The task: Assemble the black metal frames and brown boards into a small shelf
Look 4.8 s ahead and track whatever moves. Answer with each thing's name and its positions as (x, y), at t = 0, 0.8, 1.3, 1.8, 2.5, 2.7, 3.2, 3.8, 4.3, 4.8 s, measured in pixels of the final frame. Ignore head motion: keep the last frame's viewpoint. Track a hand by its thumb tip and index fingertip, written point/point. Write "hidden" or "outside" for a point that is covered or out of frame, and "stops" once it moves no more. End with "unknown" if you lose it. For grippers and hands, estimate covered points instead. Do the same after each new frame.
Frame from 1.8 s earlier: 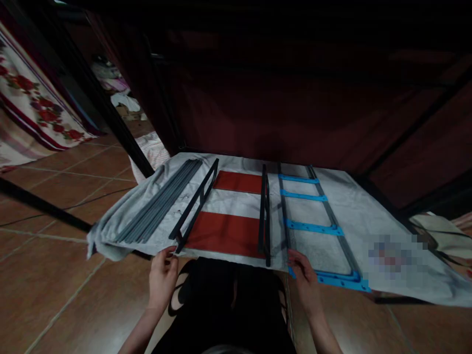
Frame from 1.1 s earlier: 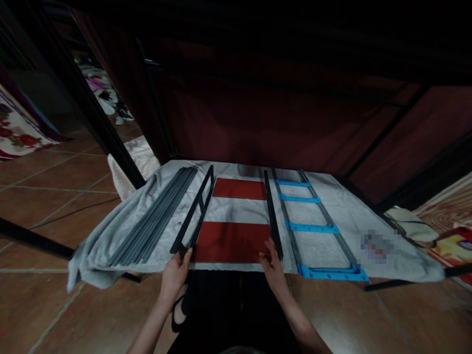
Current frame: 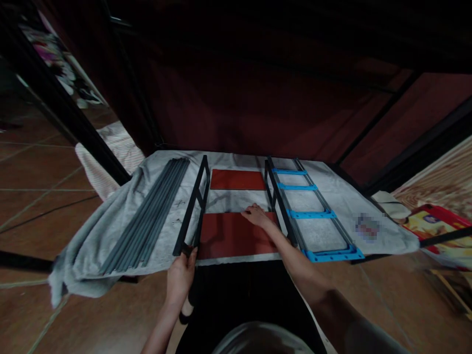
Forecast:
brown board: (237, 234) (246, 246) (243, 249) (241, 253) (237, 253) (237, 253) (235, 255) (229, 259) (238, 254) (242, 252)
black metal side frame: (196, 204) (201, 206) (201, 206) (201, 205) (194, 208) (188, 210) (188, 212) (185, 213) (190, 210) (192, 210)
left hand: (195, 252)/(194, 251) (197, 258)/(197, 258) (194, 262)/(198, 251) (194, 264)/(198, 246) (190, 264)/(198, 245) (173, 244)/(182, 235) (169, 233)/(175, 230) (174, 251)/(181, 252) (180, 247)/(185, 249) (181, 248)/(186, 249)
right hand: (242, 214)/(246, 215) (254, 241)/(255, 239) (240, 251)/(232, 232) (204, 254)/(185, 240) (204, 251)/(185, 239) (204, 251)/(184, 239) (203, 252)/(184, 238) (202, 253)/(182, 238) (199, 251)/(196, 245) (199, 251)/(194, 250)

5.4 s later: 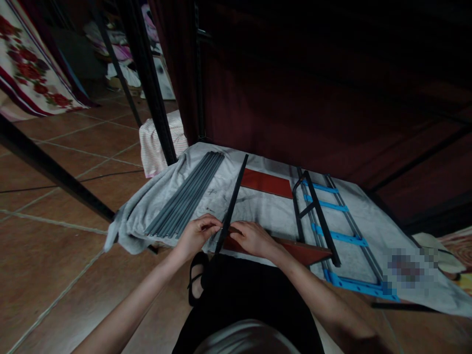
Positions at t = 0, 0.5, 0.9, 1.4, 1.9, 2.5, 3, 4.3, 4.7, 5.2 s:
brown board: (274, 250) (275, 249) (271, 250) (265, 250) (263, 252) (263, 250) (265, 250) (255, 253) stops
black metal side frame: (234, 198) (233, 198) (231, 199) (229, 200) (226, 201) (227, 201) (228, 199) (224, 201) stops
right hand: (233, 235)/(227, 234) (231, 236)/(227, 235) (231, 235)/(228, 238) (231, 235)/(226, 233) (229, 237)/(223, 233) (230, 235)/(223, 232) (230, 237)/(225, 235) (230, 238)/(227, 232) (229, 238)/(226, 233) (231, 238)/(226, 222)

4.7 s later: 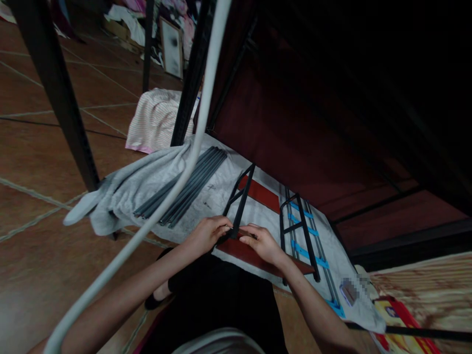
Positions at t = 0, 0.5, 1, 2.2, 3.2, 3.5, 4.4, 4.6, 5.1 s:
brown board: (263, 259) (264, 257) (273, 259) (278, 258) (273, 260) stops
black metal side frame: (239, 201) (240, 200) (246, 200) stops
right hand: (240, 238)/(235, 233) (240, 238)/(237, 222) (241, 238)/(235, 219) (241, 237)/(237, 215) (239, 238)/(235, 231) (239, 238)/(235, 231) (242, 238)/(238, 234) stops

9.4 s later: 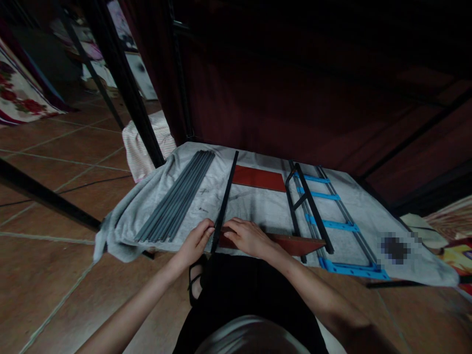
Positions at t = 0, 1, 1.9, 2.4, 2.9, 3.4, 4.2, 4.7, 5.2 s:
left hand: (214, 229)/(214, 234) (206, 234)/(209, 233) (216, 244)/(213, 245) (217, 245)/(213, 244) (216, 242)/(214, 241) (217, 242)/(213, 246) (216, 242)/(214, 246) (217, 243)/(215, 246) (213, 247)/(216, 247)
right hand: (227, 234)/(221, 232) (223, 238)/(213, 220) stops

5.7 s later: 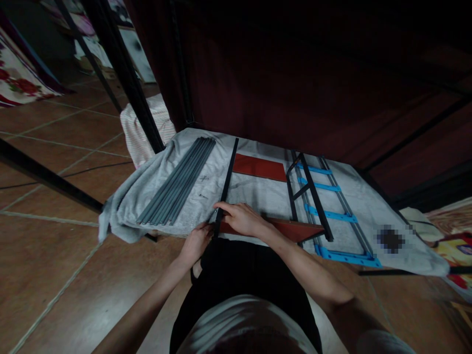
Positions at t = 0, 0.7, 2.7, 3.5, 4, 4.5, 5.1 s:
brown board: (271, 229) (271, 229) (299, 230) (284, 228) (288, 226) (285, 224) (288, 227)
left hand: (210, 233)/(216, 231) (208, 233)/(213, 238) (314, 243)/(307, 237) (320, 233)/(328, 218) (321, 228)/(323, 220) (317, 228)/(319, 219) (321, 229)/(321, 220)
right hand: (225, 218)/(213, 208) (224, 219)/(211, 209) (345, 253)/(333, 241) (337, 234)/(331, 231) (338, 228)/(329, 227) (339, 226)/(331, 226) (341, 230)/(333, 229)

